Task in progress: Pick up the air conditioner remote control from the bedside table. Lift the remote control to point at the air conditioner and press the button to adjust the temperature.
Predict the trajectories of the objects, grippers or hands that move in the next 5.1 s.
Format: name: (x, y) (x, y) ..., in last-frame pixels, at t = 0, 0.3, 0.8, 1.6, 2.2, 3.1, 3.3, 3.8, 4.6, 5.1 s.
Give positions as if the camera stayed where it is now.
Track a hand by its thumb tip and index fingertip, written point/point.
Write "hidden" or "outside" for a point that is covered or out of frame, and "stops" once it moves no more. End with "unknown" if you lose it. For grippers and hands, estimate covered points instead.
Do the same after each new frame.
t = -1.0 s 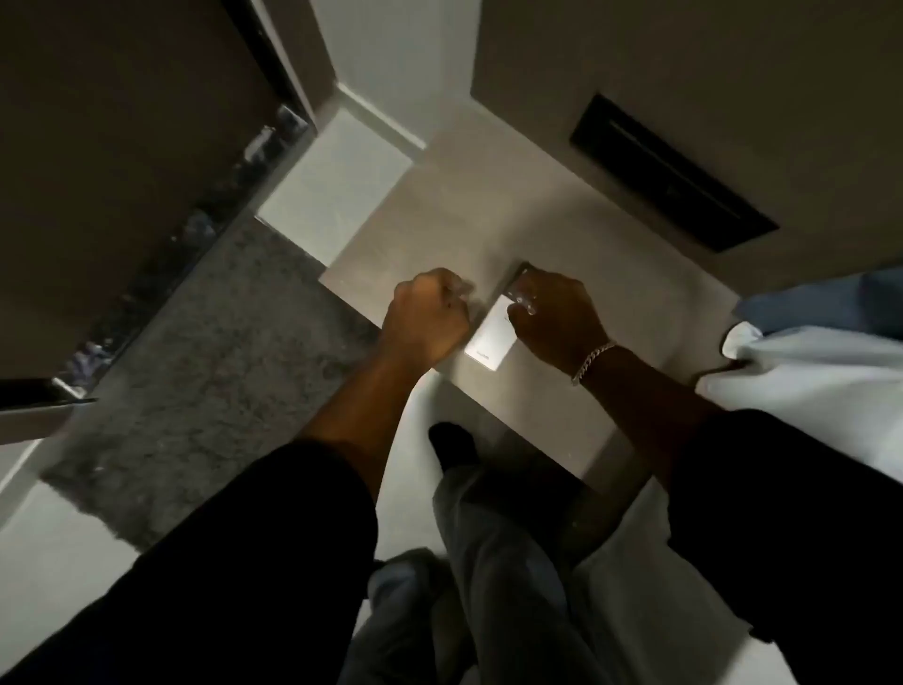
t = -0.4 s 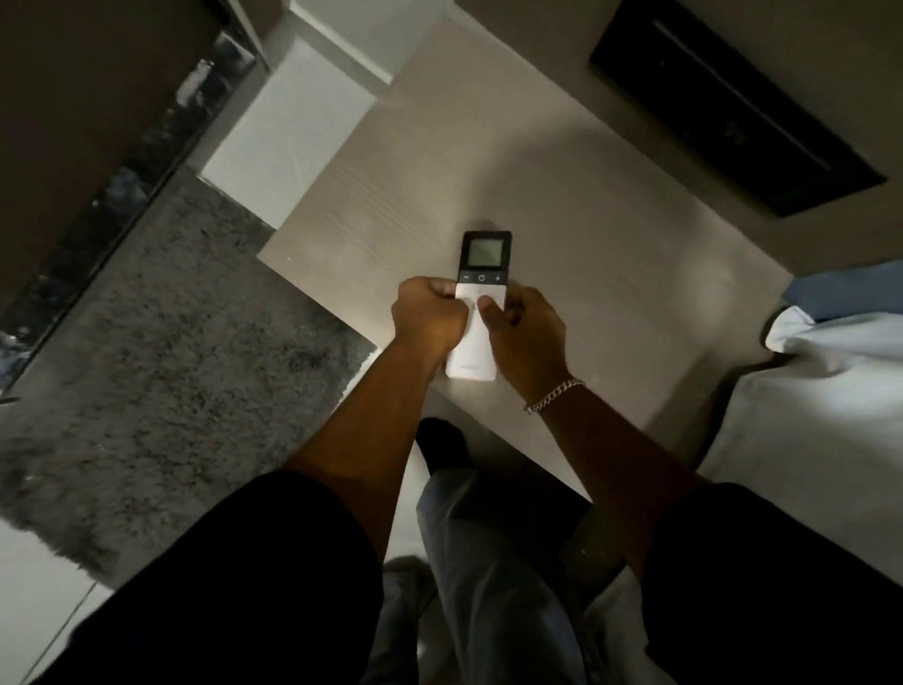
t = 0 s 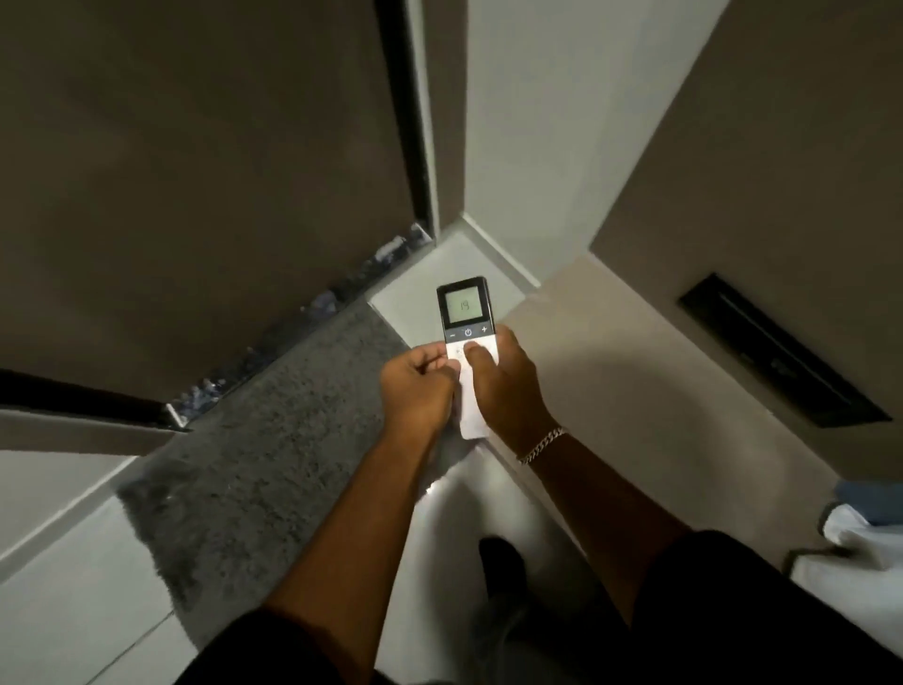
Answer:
white air conditioner remote: (473, 357) outside hidden hidden hidden hidden hidden hidden hidden hidden
left hand: (451, 367)/(457, 350) outside unknown
right hand: (473, 346)/(471, 338) outside unknown

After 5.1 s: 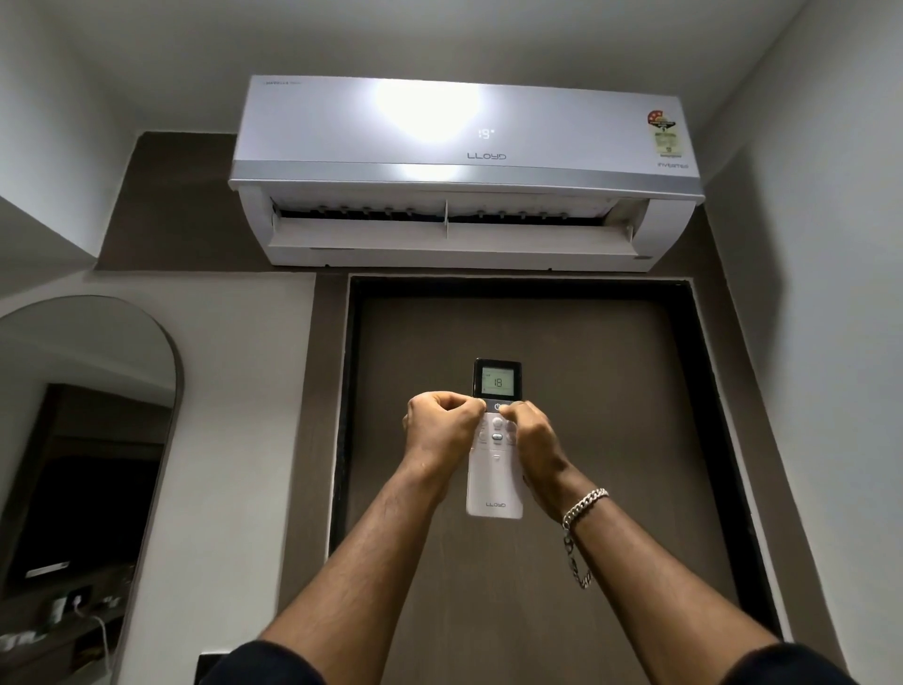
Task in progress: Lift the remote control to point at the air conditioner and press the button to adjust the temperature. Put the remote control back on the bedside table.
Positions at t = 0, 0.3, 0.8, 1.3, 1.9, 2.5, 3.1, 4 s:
white air conditioner remote: (495, 436) (499, 436) (498, 432) (495, 434) (499, 438) (513, 459) outside hidden
left hand: (480, 402)/(485, 411) (479, 403)/(485, 413) (479, 397)/(486, 409) (476, 400)/(481, 411) (478, 400)/(481, 410) (491, 428)/(493, 432) (658, 663)/(666, 671) unknown
right hand: (499, 410)/(495, 417) (499, 412)/(493, 414) (495, 408)/(484, 408) (494, 410)/(484, 409) (496, 420)/(483, 408) (510, 447)/(495, 436) (679, 682)/(678, 683) unknown

